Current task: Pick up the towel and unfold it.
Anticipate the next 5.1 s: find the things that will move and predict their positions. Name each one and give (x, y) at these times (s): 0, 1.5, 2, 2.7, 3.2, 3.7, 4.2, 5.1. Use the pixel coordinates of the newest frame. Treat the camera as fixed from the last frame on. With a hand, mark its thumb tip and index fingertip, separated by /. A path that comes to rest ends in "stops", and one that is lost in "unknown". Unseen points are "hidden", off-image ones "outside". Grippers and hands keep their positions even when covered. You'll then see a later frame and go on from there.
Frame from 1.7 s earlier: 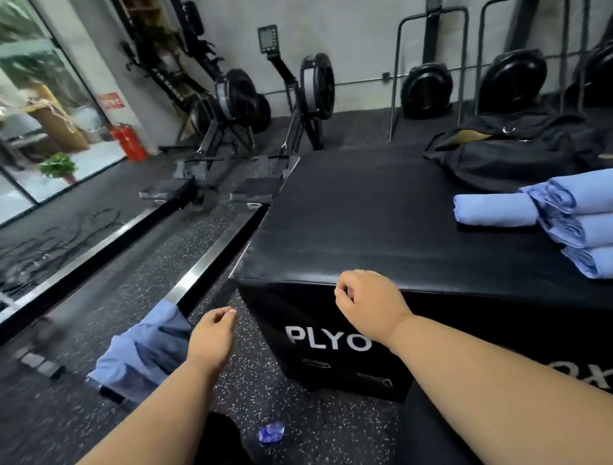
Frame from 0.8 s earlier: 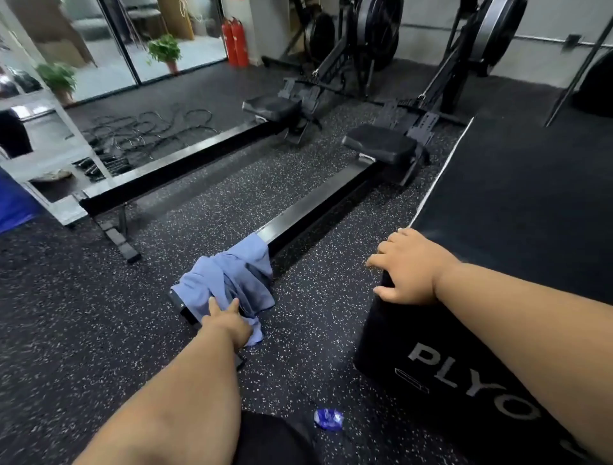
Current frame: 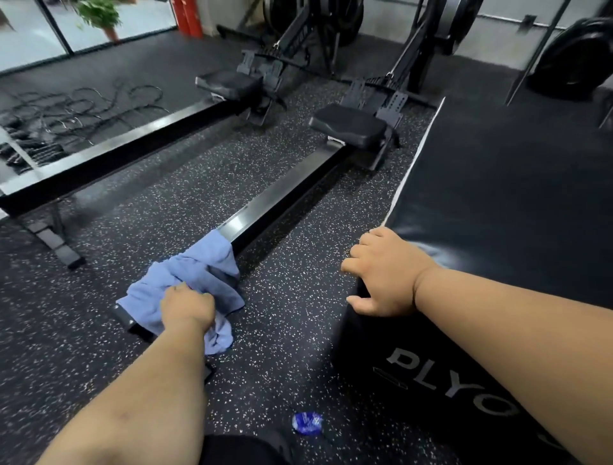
light blue towel: (180, 288) outside outside outside outside outside outside outside
right hand: (346, 301)/(358, 277) outside outside outside outside unknown

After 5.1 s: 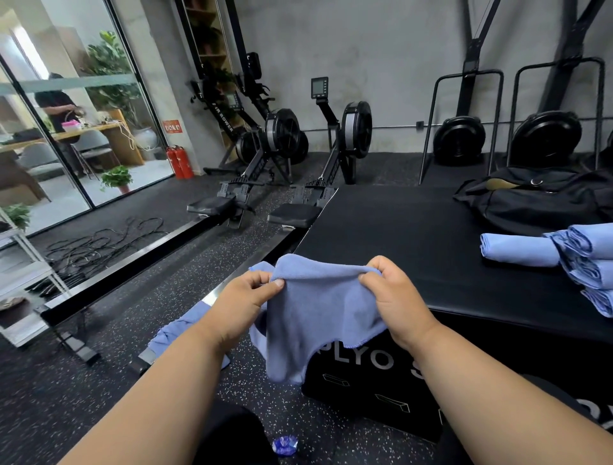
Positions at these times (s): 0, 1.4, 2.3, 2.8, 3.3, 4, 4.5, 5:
light blue towel: (314, 309) (299, 324) (322, 335) (329, 319) (340, 322) (338, 320) (361, 294) (354, 301)
left hand: (283, 280)/(280, 294) (301, 281)/(310, 248) (290, 267)/(278, 279) (260, 279)/(263, 284) (284, 267)/(283, 280) (311, 248)/(340, 252) (323, 305)/(326, 322) (295, 282)/(298, 277)
right hand: (364, 278)/(375, 283) (300, 305)/(308, 288) (353, 260)/(348, 268) (370, 254)/(363, 259) (379, 247)/(368, 248) (358, 277)/(354, 261) (374, 254)/(360, 232) (391, 262)/(372, 245)

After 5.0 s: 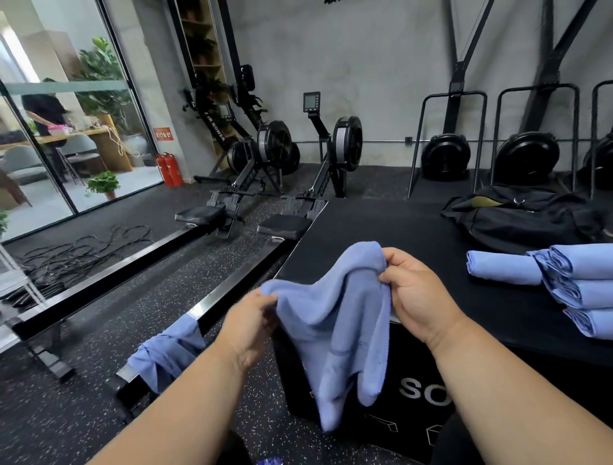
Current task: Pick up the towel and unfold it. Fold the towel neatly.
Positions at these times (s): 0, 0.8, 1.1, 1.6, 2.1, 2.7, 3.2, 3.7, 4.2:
light blue towel: (343, 321) (326, 284) (335, 330) (314, 318) (329, 311) (323, 312) (323, 309) (359, 312) (382, 277)
left hand: (283, 300)/(286, 295) (260, 235)/(272, 221) (262, 265)/(271, 270) (256, 259)/(275, 272) (251, 241)/(262, 256) (239, 248)/(237, 261) (252, 245)/(257, 248) (278, 232)/(266, 258) (314, 208)/(312, 221)
right hand: (380, 282)/(361, 264) (402, 265)/(381, 263) (370, 267)/(355, 276) (383, 255)/(378, 267) (390, 255)/(373, 259) (399, 255)/(389, 267) (411, 259)/(406, 254) (433, 261)/(432, 255) (464, 244)/(464, 234)

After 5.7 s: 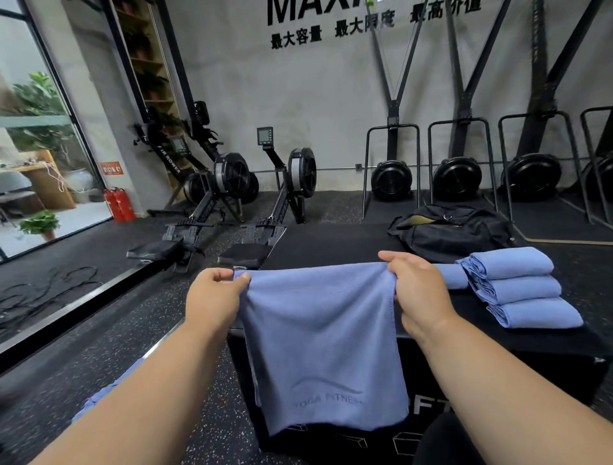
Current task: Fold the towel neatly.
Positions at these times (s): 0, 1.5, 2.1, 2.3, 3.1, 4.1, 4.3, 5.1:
light blue towel: (324, 345) (309, 372) (302, 379) (311, 373) (307, 343) (315, 327) (319, 322) (332, 309)
left hand: (249, 271)/(239, 281) (299, 306)/(291, 290) (303, 308)/(286, 284) (289, 304)/(277, 287) (254, 305)/(261, 279) (266, 288)/(265, 273) (277, 276)/(274, 269) (298, 266)/(292, 275)
right hand: (393, 268)/(377, 254) (318, 295)/(298, 287) (298, 302)/(296, 299) (305, 296)/(301, 302) (331, 322)/(337, 314) (330, 301)/(347, 296) (342, 281)/(358, 282) (348, 271)/(347, 258)

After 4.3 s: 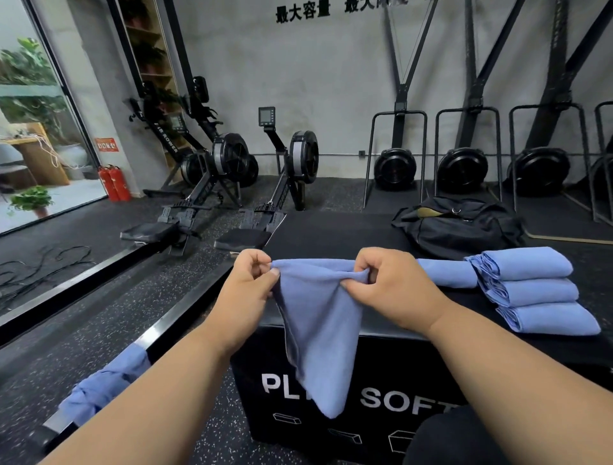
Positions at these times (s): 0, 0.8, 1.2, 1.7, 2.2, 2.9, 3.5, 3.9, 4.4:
light blue towel: (321, 326) (332, 306) (330, 304) (331, 306) (331, 303) (325, 307) (323, 308) (320, 309) (324, 316)
left hand: (275, 273)/(273, 265) (298, 259)/(291, 268) (311, 326)/(303, 339) (317, 329)/(308, 345) (319, 328)/(311, 342) (294, 333)/(291, 338) (295, 329)/(289, 341) (293, 330)/(288, 339) (303, 336)/(292, 331)
right hand: (348, 282)/(367, 285) (351, 266)/(351, 251) (351, 323)/(351, 317) (349, 336)/(348, 325) (350, 340)/(348, 326) (342, 344)/(343, 326) (340, 340)/(341, 322) (340, 312)/(339, 297) (330, 275)/(331, 265)

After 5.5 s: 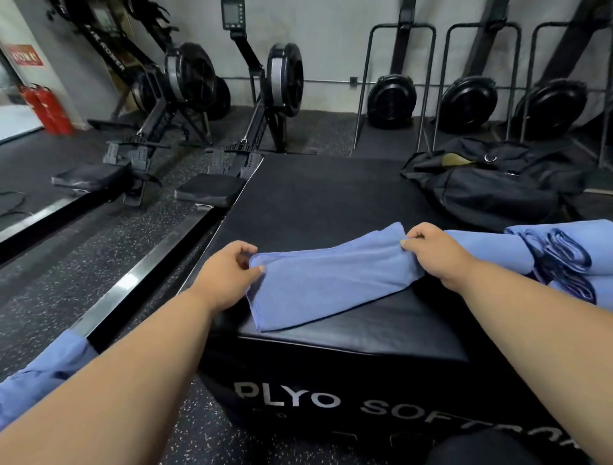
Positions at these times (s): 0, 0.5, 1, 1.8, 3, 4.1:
light blue towel: (330, 280) (333, 281) (333, 279) (341, 283) (335, 112) (330, 285)
left hand: (264, 268)/(257, 254) (263, 266)/(258, 266) (257, 260)/(247, 264) (271, 326)/(266, 324) (213, 32)/(211, 41) (228, 277)/(218, 284)
right hand: (405, 244)/(407, 243) (378, 238)/(380, 236) (384, 240)/(395, 241) (446, 245)/(458, 240) (452, 30)/(477, 19) (439, 301)/(460, 306)

